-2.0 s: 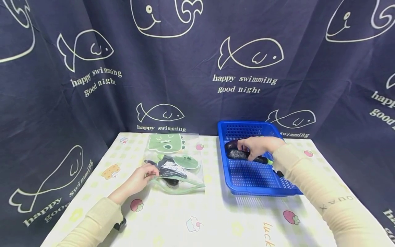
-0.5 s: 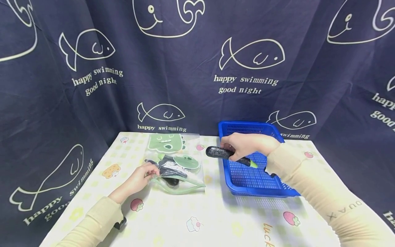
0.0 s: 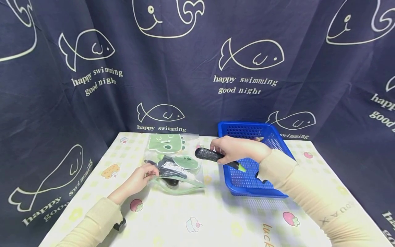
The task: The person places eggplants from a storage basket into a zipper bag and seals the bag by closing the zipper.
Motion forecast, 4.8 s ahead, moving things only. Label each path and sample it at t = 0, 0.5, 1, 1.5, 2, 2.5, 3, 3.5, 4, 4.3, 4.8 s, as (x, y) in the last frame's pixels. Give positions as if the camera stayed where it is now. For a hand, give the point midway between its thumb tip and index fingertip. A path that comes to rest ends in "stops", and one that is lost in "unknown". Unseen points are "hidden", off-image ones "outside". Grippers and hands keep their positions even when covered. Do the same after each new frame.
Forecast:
dark eggplant with bright green stem: (219, 158) (209, 162) (202, 168) (193, 175) (186, 185) (181, 189) (175, 188) (171, 187) (172, 188) (175, 190) (177, 192)
right hand: (219, 157) (209, 161) (201, 166) (194, 175) (187, 185) (182, 190) (179, 190) (177, 191) (177, 192) (181, 196) (190, 209)

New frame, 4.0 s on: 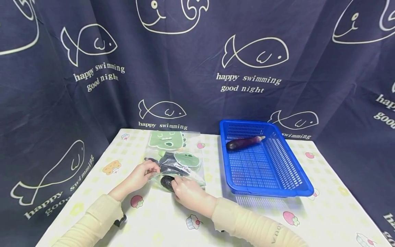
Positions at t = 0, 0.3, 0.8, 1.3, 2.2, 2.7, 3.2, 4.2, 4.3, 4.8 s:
dark eggplant with bright green stem: (173, 185) (176, 187) (178, 190) (178, 190) (177, 181) (173, 179) (171, 177) stops
right hand: (178, 190) (182, 194) (191, 207) (192, 205) (189, 190) (183, 188) (175, 189) (185, 187) stops

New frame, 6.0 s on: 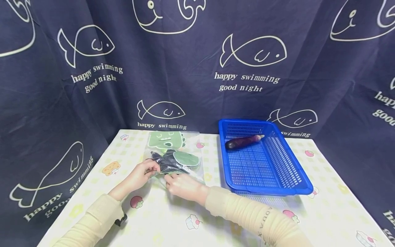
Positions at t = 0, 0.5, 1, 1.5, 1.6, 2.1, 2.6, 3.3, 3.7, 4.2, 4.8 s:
right hand: (174, 184) (177, 188) (184, 187) (195, 178) (198, 175) (213, 160) (221, 150) (231, 143) (236, 141) (240, 141) (244, 143)

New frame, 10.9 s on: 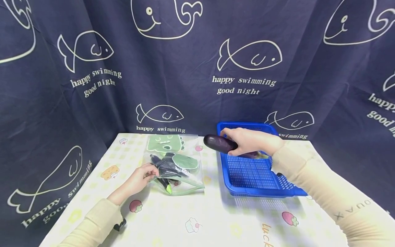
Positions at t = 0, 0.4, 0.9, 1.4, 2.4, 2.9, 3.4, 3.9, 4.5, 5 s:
large purple eggplant: (233, 148) (226, 154) (216, 162) (207, 171) (191, 186) (186, 195) (181, 198) (181, 197) (182, 195) (177, 191)
right hand: (228, 146) (222, 153) (212, 161) (202, 169) (186, 184) (181, 193) (176, 196) (177, 196) (180, 195) (178, 190)

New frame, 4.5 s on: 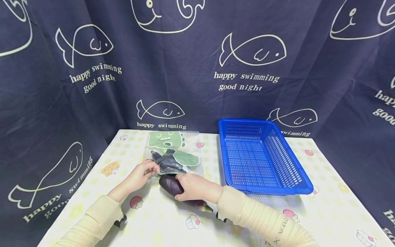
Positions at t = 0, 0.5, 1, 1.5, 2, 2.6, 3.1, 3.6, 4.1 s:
large purple eggplant: (182, 193) (178, 189) (174, 187) (173, 187) (173, 188) (175, 189) (176, 188) (174, 184) (171, 180)
right hand: (180, 192) (178, 187) (174, 185) (175, 184) (177, 194) (186, 207) (189, 202) (186, 197) (181, 191)

